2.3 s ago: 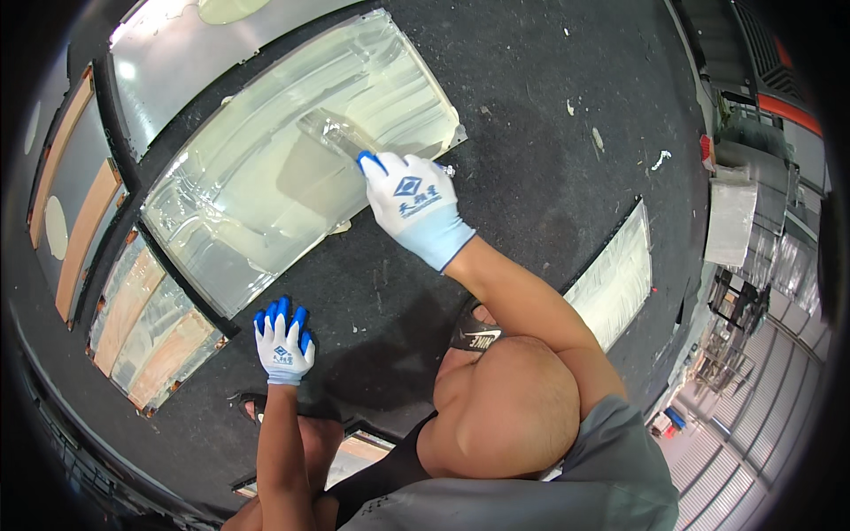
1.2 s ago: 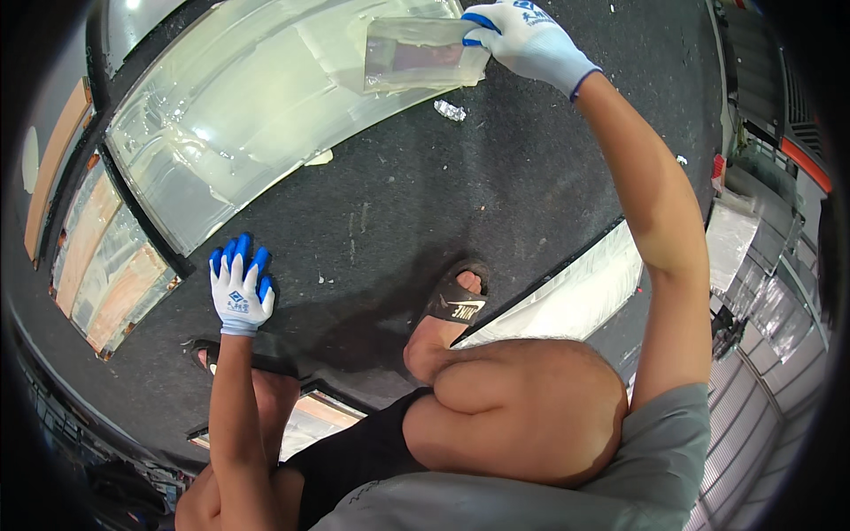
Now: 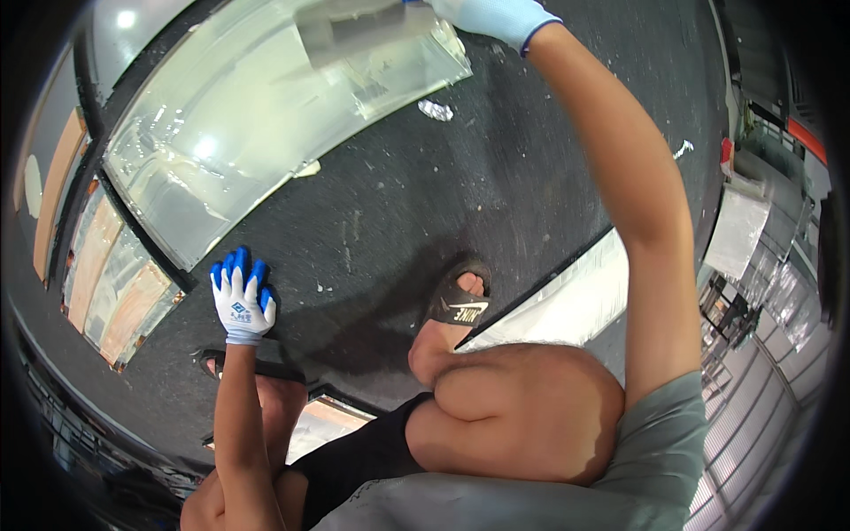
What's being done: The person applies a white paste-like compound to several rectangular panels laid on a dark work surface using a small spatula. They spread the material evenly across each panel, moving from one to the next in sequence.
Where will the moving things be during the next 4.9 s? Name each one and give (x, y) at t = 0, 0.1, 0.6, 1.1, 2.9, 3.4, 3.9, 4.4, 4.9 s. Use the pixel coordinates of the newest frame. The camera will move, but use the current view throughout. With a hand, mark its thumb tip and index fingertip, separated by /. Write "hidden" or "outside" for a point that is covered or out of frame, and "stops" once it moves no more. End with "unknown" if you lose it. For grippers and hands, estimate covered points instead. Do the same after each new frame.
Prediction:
flat rectangular metal spatula: (359, 27) outside outside outside (182, 141) (437, 42) outside hidden outside
left hand: (268, 292)/(261, 260) (270, 293)/(263, 261) (277, 295)/(271, 263) (277, 295)/(272, 266) (229, 346)/(220, 323) (203, 418)/(195, 408) outside (413, 475)/(411, 451) (728, 253)/(710, 266)
right hand: outside outside outside outside (206, 160)/(228, 157) (452, 67)/(459, 72) outside unknown

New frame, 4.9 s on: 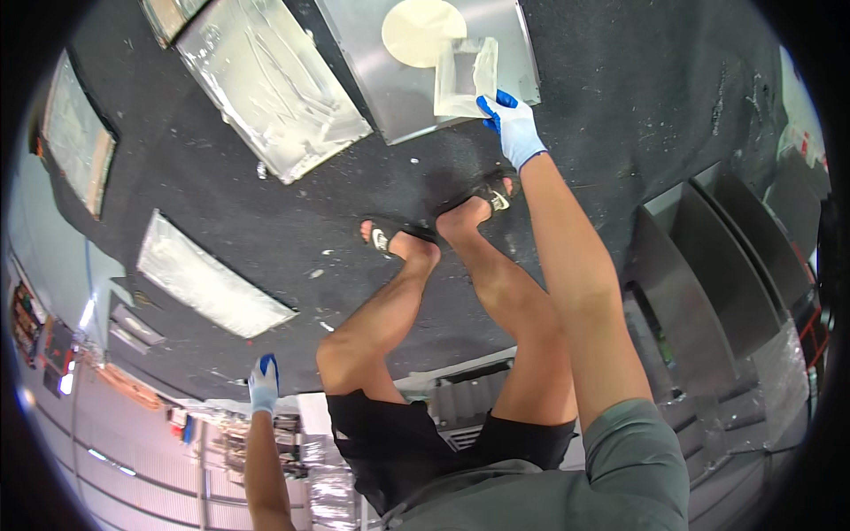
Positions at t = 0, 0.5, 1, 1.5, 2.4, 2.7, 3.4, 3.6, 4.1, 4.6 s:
flat rectangular metal spatula: (466, 76) (471, 68) (419, 18) outside (376, 44) (404, 93) (506, 90) (473, 80) (403, 92) (423, 85)
left hand: (268, 360)/(260, 355) (337, 207)/(333, 192) (364, 189)/(358, 175) (339, 185)/(342, 183) (343, 183)/(338, 178) (344, 180)/(338, 175) (340, 186)/(339, 180) (341, 185)/(339, 178) (359, 177)/(358, 171) (359, 174)/(360, 166)
right hand: (477, 98)/(480, 90) (508, 83)/(497, 68) (465, 24)/(448, 11) outside (406, 44)/(401, 37) (441, 94)/(425, 86) (525, 75)/(506, 72) (503, 86)/(497, 72) (408, 113)/(419, 117) (427, 112)/(440, 114)

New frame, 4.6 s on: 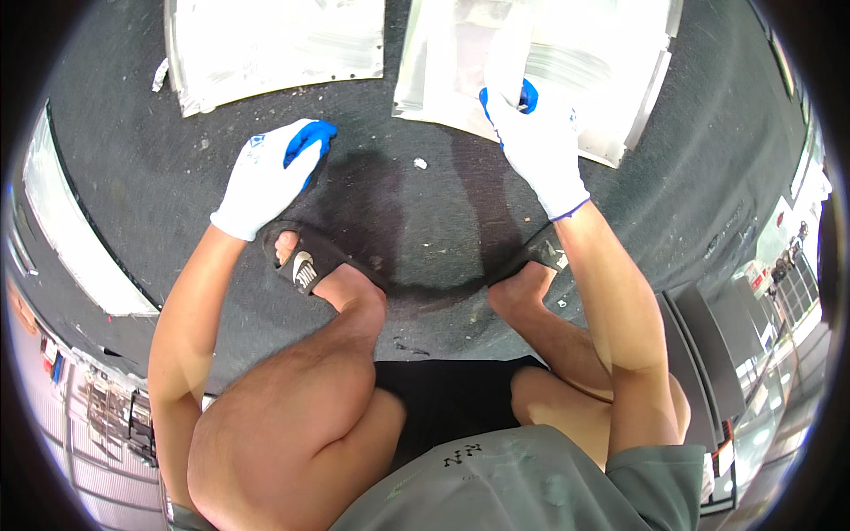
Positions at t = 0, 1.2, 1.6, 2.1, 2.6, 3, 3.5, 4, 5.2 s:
flat rectangular metal spatula: (505, 56) (618, 107) (617, 106) (617, 38) outside outside outside outside outside
left hand: (314, 145)/(320, 132) (419, 209)/(445, 189) (415, 209)/(441, 188) (421, 213)/(444, 191) (438, 199)/(466, 174) (447, 198)/(472, 175) (454, 197)/(477, 177) stops
right hand: (488, 97)/(497, 112) (638, 146)/(640, 140) (642, 136)/(642, 123) (657, 40)/(660, 26) unknown

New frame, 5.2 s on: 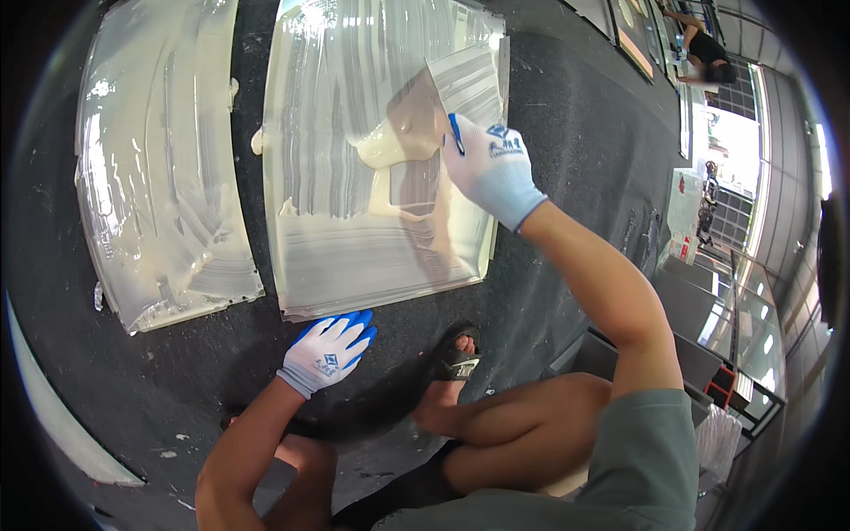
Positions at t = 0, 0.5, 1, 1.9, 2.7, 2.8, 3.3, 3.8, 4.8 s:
flat rectangular metal spatula: (460, 90) (451, 61) (487, 31) (408, 141) (329, 97) (334, 137) outside (353, 12) (445, 30)
right hand: (458, 132)/(464, 134) (475, 79)/(482, 86) (492, 48)/(501, 58) (401, 143)/(420, 162) (361, 111)/(370, 108) (379, 132)/(383, 128) outside (362, 13)/(372, 24) (458, 33)/(464, 44)

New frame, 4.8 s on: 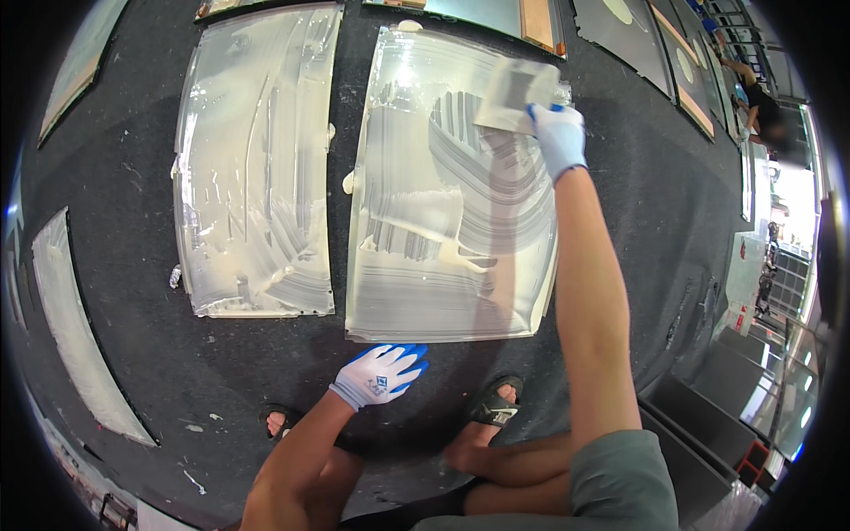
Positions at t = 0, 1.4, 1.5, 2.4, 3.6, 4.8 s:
flat rectangular metal spatula: (517, 96) (444, 304) (463, 284) (441, 255) (555, 297) (422, 277)
left hand: (407, 383)/(421, 366) (336, 407)/(355, 389) (316, 411)/(335, 395) (317, 388)/(335, 377) (313, 380)/(331, 370) (311, 390)/(332, 378)
right hand: (528, 100)/(534, 109) (489, 331)/(483, 311) (504, 316)/(503, 301) (468, 304)/(471, 283) (560, 326)/(562, 318) (418, 322)/(429, 309)

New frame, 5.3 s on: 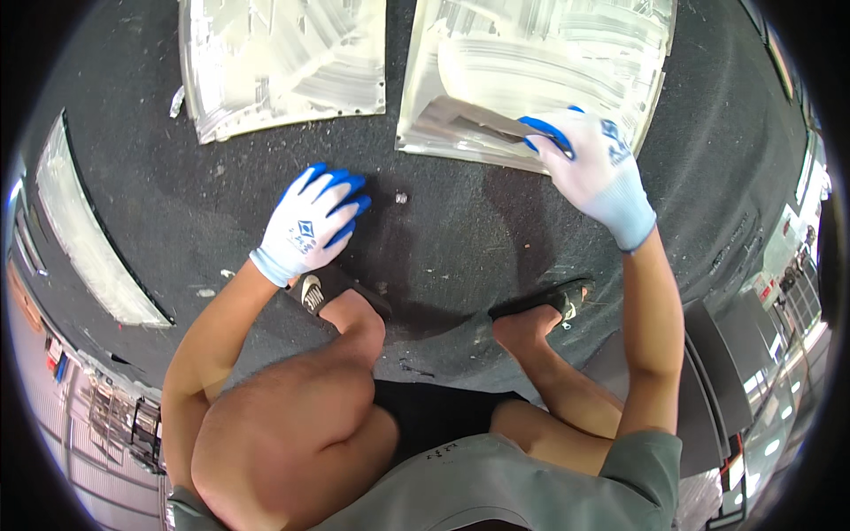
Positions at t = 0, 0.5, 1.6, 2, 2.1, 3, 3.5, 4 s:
flat rectangular metal spatula: (478, 122) (470, 116) outside (534, 144) (550, 106) (532, 154) outside outside
left hand: (342, 229)/(360, 202) (306, 206)/(305, 181) (306, 173)/(308, 209) (301, 178)/(309, 209) (300, 174)/(307, 208) (300, 177)/(303, 221) (283, 183)/(290, 213) (426, 69)/(409, 50)
right hand: (537, 136)/(534, 117) (527, 111)/(528, 88) outside (579, 156)/(577, 143) (593, 95)/(591, 82) (565, 191)/(562, 177) outside outside

